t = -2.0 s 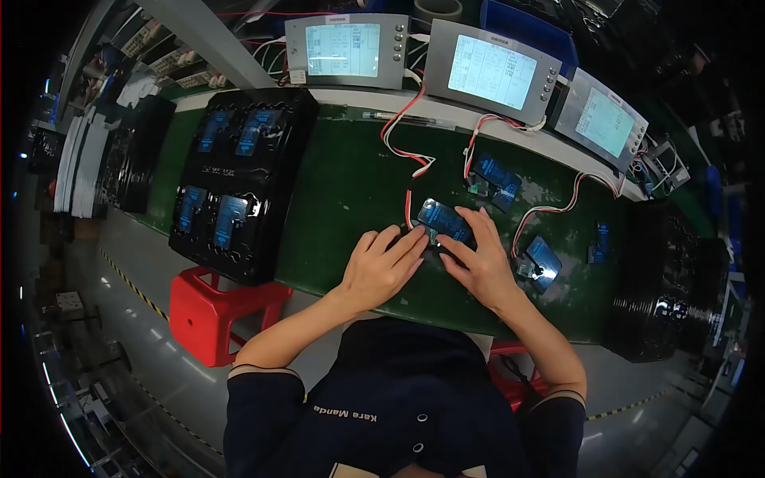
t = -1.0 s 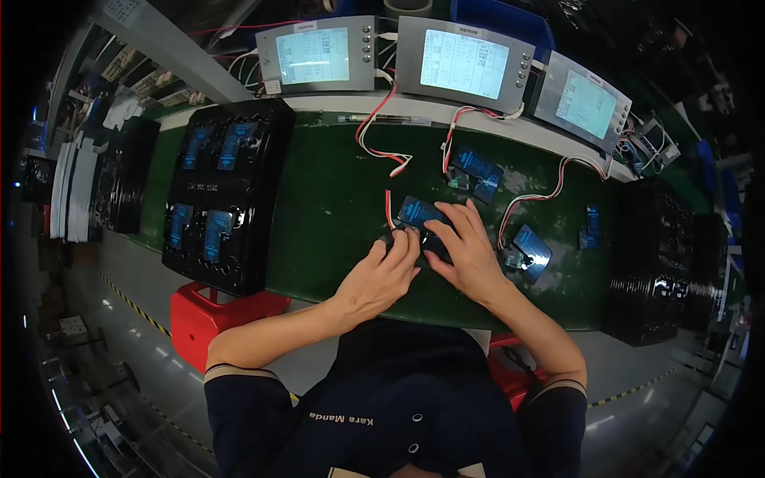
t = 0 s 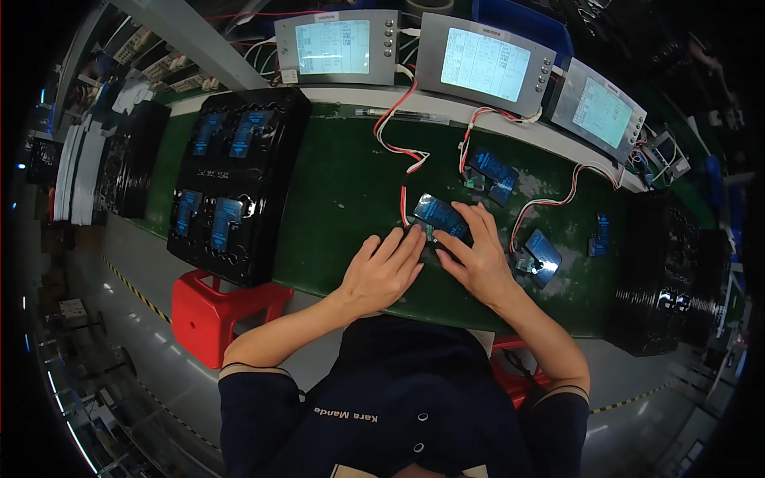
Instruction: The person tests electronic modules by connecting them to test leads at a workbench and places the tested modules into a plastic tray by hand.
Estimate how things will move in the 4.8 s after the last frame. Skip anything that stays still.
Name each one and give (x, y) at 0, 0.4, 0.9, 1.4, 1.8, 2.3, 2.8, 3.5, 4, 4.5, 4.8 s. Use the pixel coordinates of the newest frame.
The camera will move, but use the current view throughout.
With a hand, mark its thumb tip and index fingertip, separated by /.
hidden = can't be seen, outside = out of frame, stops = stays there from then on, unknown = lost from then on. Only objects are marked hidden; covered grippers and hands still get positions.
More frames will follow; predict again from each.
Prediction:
black plastic tray: (656, 272) (656, 272) (656, 272) (656, 272) (662, 280) (685, 229) (230, 171) (233, 175) stops
left hand: (415, 265)/(419, 235) (416, 265)/(421, 234) (419, 264)/(423, 233) (391, 270)/(394, 230) (383, 267)/(384, 230) (451, 303)/(458, 247) (156, 222)/(155, 194) (273, 213)/(250, 162) (267, 209)/(253, 162) (263, 207)/(252, 161) unknown

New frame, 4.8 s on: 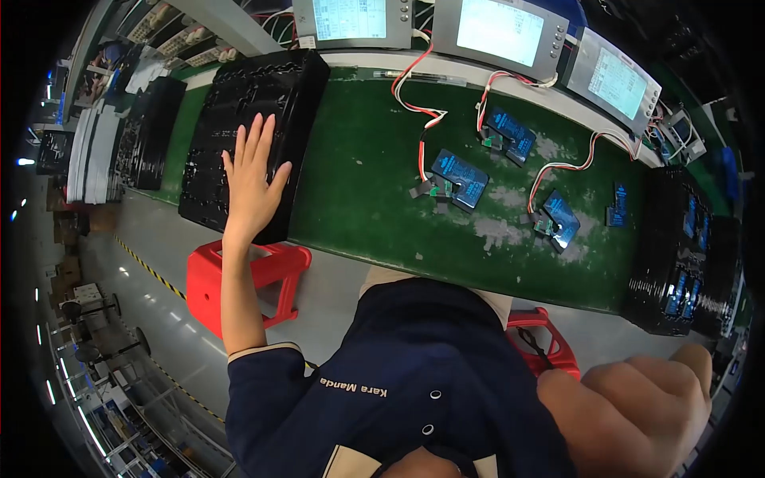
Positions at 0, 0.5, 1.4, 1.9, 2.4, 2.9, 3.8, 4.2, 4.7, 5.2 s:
blue L-shaped module: (690, 217) (690, 217) (690, 217) (690, 217) (690, 217) (690, 217) (699, 208) (697, 208) (673, 185) (602, 170)
right hand: (542, 367)/(530, 355) (546, 373)/(534, 358) (555, 387)/(546, 368) (569, 402)/(559, 382) (586, 438)/(581, 417) (715, 243)/(705, 242) (691, 213)/(702, 213) (684, 222)/(698, 218) (658, 206)/(679, 169) (600, 185)/(603, 155)

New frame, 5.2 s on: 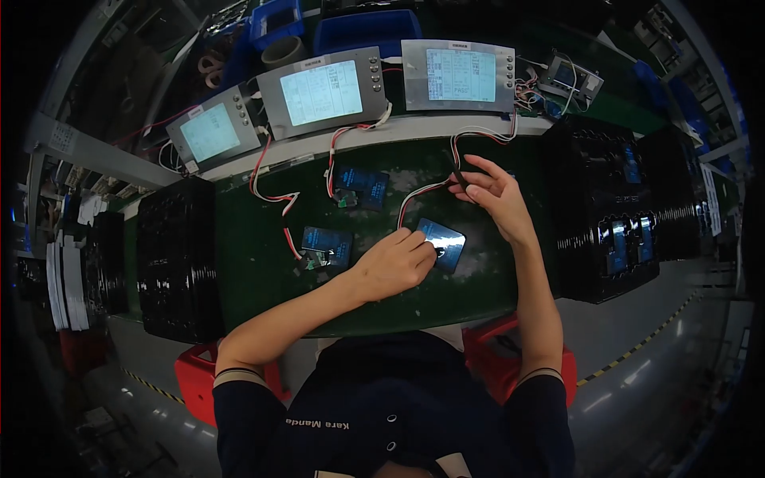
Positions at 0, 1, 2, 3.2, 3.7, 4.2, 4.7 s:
blue L-shaped module: (443, 244) (455, 240) (165, 215) (170, 222) stops
blue L-shaped module: (459, 174) (461, 186) (441, 203) (441, 237) (439, 238) (438, 237) (434, 241)
left hand: (418, 264)/(427, 255) (449, 253)/(451, 229) (189, 210)/(190, 203) (412, 278)/(422, 257) (414, 277)/(419, 258) (422, 285)/(427, 255) (420, 287)/(426, 255)
right hand: (465, 190)/(464, 157) (468, 192)/(467, 157) (443, 233)/(457, 173) (446, 269)/(442, 253) (443, 270)/(439, 254) (443, 270)/(439, 253) (438, 269)/(440, 232)

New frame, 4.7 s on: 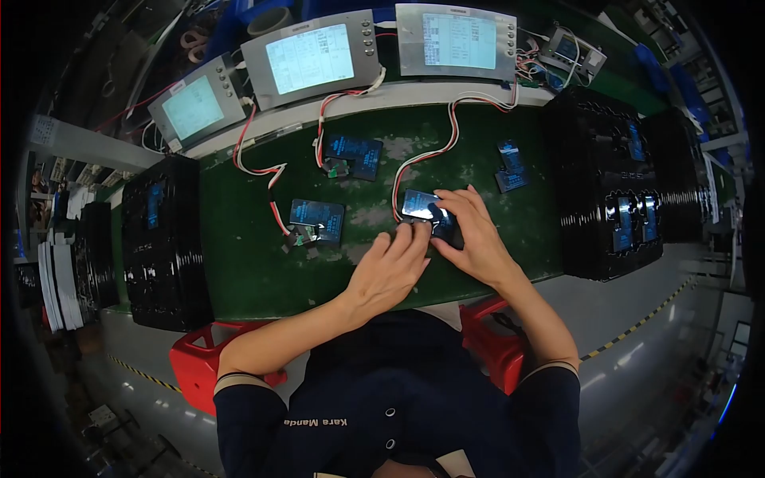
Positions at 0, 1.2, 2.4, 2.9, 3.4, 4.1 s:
blue L-shaped module: (357, 154) (357, 156) (268, 143) (134, 212) (127, 215) (127, 215)
blue L-shaped module: (622, 223) (628, 220) (469, 123) (448, 124) (357, 157) (366, 150)
left hand: (417, 262)/(424, 228) (336, 175)/(341, 164) (253, 138)/(246, 148) (125, 205)/(128, 206) (322, 180)/(327, 177) (331, 189)/(330, 173)
right hand: (437, 243)/(439, 203) (621, 239)/(641, 211) (484, 138)/(471, 103) (458, 141)/(448, 104) (366, 191)/(355, 130) (372, 185)/(361, 165)

